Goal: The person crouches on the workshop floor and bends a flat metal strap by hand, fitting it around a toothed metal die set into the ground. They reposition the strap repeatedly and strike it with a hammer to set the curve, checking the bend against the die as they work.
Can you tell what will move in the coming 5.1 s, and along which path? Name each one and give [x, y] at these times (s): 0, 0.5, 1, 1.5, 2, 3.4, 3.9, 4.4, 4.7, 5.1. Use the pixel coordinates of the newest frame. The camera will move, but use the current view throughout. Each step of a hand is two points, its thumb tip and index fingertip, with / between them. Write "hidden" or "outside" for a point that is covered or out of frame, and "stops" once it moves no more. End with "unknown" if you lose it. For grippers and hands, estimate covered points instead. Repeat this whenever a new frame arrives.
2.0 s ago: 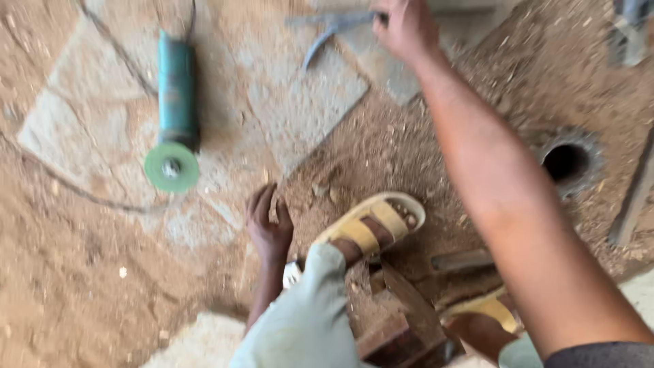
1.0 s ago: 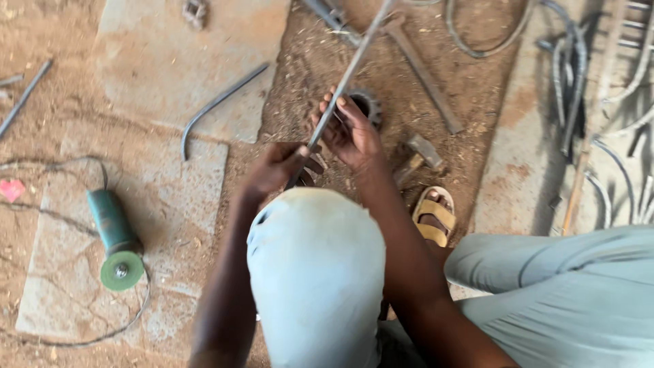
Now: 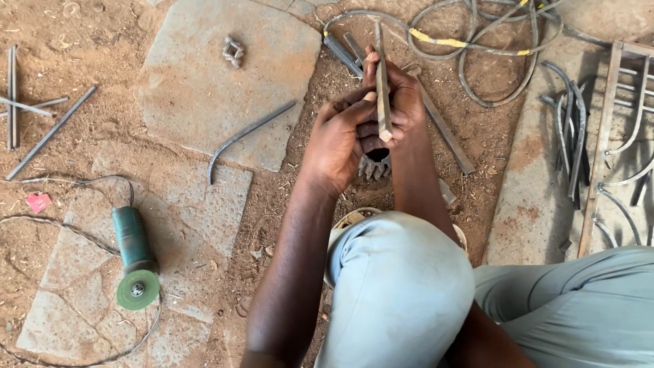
square metal bar: [381, 80] [374, 96] [375, 101] [383, 102] [399, 84] [381, 155] [380, 153] [382, 155] [387, 150] [389, 150]
wooden-handled hammer: [446, 194] [446, 194] [446, 194] [446, 194] [446, 194] [446, 194] [417, 200] [426, 215] [432, 207] [500, 143]
left hand: [372, 97]/[389, 91] [354, 112]/[375, 128] [345, 149]/[368, 147] [360, 144]/[380, 154] [392, 98]/[415, 111] [352, 199]/[353, 205] [348, 197]/[350, 201] [351, 191]/[350, 208] [357, 186]/[350, 197] [360, 190]/[352, 195]
right hand: [386, 57]/[373, 50] [389, 68]/[373, 67] [389, 90]/[380, 82] [391, 91]/[386, 84] [408, 68]/[396, 71] [377, 172]/[377, 162] [408, 196]/[416, 193] [426, 217]/[424, 220] [435, 204]/[433, 211] [483, 136]/[497, 129]

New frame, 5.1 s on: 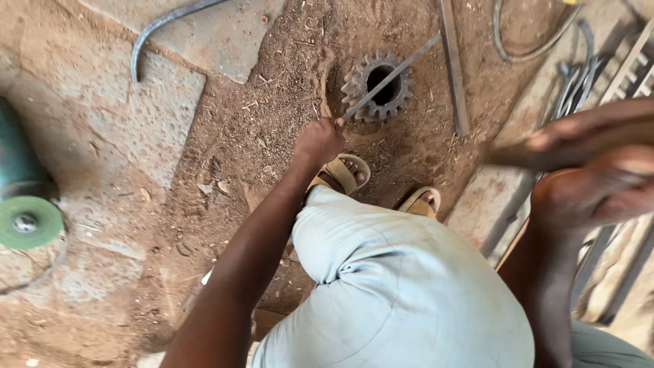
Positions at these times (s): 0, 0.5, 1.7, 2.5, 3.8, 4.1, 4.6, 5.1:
square metal bar: [384, 83] [381, 91] [375, 94] [362, 101] [350, 106] stops
wooden-handled hammer: [572, 151] [423, 113] [645, 81] outside [449, 90] outside [447, 86] [411, 122]
left hand: [339, 125]/[326, 127] [340, 122]/[332, 129] [326, 138]/[314, 139] [318, 141]/[302, 148] [300, 140]/[293, 142] [295, 134]/[279, 138] [302, 138]/[293, 139] [302, 133]/[287, 141]
right hand: [559, 137]/[577, 132] [416, 122]/[422, 119] [652, 95]/outside outside/[644, 64] [439, 93]/[442, 99] outside [447, 100]/[448, 96] [413, 117]/[422, 119]

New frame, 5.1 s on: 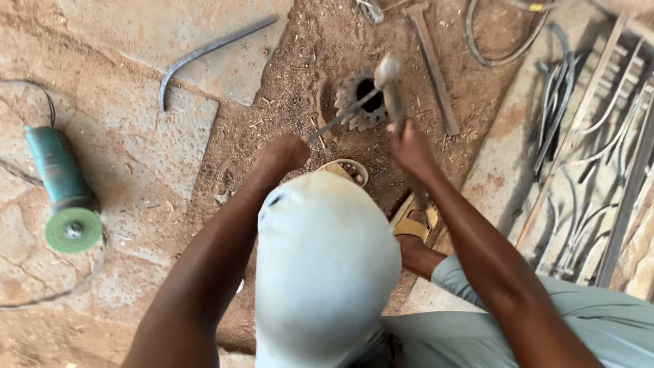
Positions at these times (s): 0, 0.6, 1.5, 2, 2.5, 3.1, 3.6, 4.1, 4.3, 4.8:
square metal bar: [342, 117] [345, 115] [350, 95] [374, 89] [371, 90] [355, 97] [353, 101] [338, 103] stops
wooden-handled hammer: [396, 118] [398, 124] [393, 109] [527, 53] [477, 72] [403, 109] [539, 47] [461, 84] [556, 59] [436, 97]
left hand: [303, 141]/[291, 151] [309, 138]/[297, 150] [312, 119]/[307, 122] [323, 110]/[315, 122] [322, 111]/[316, 120] [316, 116]/[311, 121] [304, 116]/[299, 123] [299, 105]/[292, 111] [297, 104]/[290, 110] [290, 103]/[277, 114]
right hand: [399, 115]/[410, 117] [390, 129]/[393, 134] [389, 112]/[393, 115] [496, 59]/[502, 50] [469, 73]/[463, 89] [395, 118]/[404, 119] [520, 52]/[539, 29] [459, 80]/[458, 87] [554, 31]/outside [422, 97]/[423, 109]

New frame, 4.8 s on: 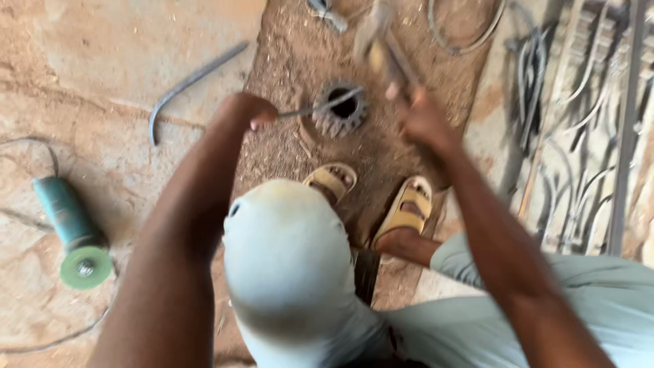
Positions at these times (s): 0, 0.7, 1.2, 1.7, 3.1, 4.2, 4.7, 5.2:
square metal bar: [315, 108] [308, 106] [306, 107] [296, 117] [198, 77] [189, 92] stops
wooden-handled hammer: [399, 87] [391, 108] [436, 80] [407, 133] [309, 142] stops
left hand: [272, 116]/[263, 128] [271, 108]/[261, 120] [261, 105]/[248, 120] [266, 118]/[254, 140] [164, 147]/[142, 140] [159, 150]/[147, 145] [160, 151]/[153, 149] [162, 131]/[149, 125]
right hand: [388, 90]/[394, 101] [386, 103]/[393, 112] [399, 96]/[419, 67] [404, 120]/[398, 128] [209, 73]/[192, 73] [196, 91]/[189, 85] [190, 84]/[190, 82] [190, 80]/[187, 83]

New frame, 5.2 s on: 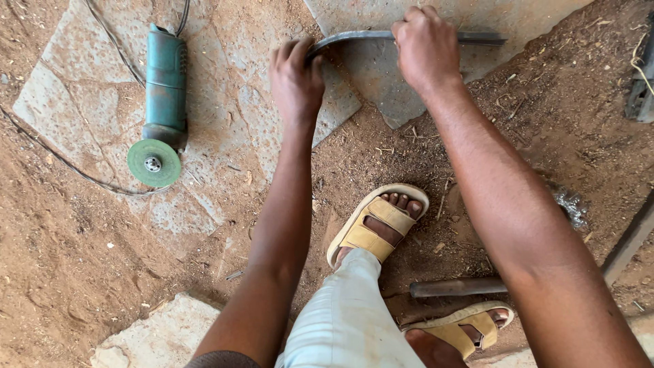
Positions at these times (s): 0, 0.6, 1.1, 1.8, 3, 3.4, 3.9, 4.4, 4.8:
square metal bar: [388, 34] [413, 36] [417, 36] [397, 30] hidden [560, 162] [524, 185] [521, 187] [524, 193]
curved metal bar: [386, 37] [411, 38] [415, 38] [394, 34] [391, 28] stops
wooden-handled hammer: [475, 286] [475, 286] [475, 286] [475, 286] [475, 286] [475, 286] [508, 293] outside outside
left hand: [319, 55]/[312, 40] [336, 37]/[336, 28] [334, 42]/[331, 32] [254, 115]/[242, 102] [388, 111]/[375, 80] [446, 171]/[423, 177] [449, 175]/[427, 174] [439, 177]/[419, 179] [439, 187]/[425, 179]
right hand: [400, 20]/[394, 19] [445, 37]/[447, 31] [479, 36]/[482, 36] [487, 38]/[485, 29] outside [591, 195]/[601, 185] [488, 261]/[483, 267] [556, 358]/[543, 345] [592, 336]/[644, 335]

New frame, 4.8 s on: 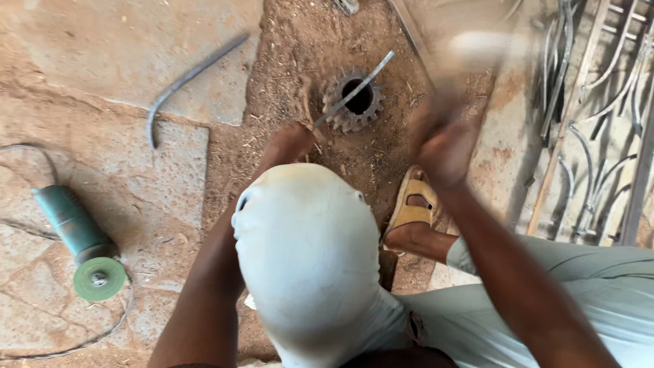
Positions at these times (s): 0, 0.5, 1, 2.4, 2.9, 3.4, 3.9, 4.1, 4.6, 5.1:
square metal bar: [350, 95] [342, 100] [325, 105] [187, 79] [181, 79] [189, 83] [186, 86] [173, 102] [171, 103] [175, 99]
curved metal bar: [188, 77] [188, 77] [188, 77] [198, 86] [198, 85] [200, 86] [195, 89] [179, 106] stops
wooden-handled hammer: [455, 102] [448, 93] [389, 122] [246, 126] stops
left hand: [306, 136]/[298, 141] [293, 139]/[288, 140] [281, 131]/[276, 134] [156, 139]/[139, 133] [149, 138]/[148, 138] [162, 142]/[155, 138] stops
right hand: [416, 120]/[431, 93] [430, 111]/[452, 86] [379, 133]/[386, 132] [196, 79]/[189, 75] [186, 72]/[188, 68] [198, 75]/[204, 74] [195, 65]/[204, 77] unknown

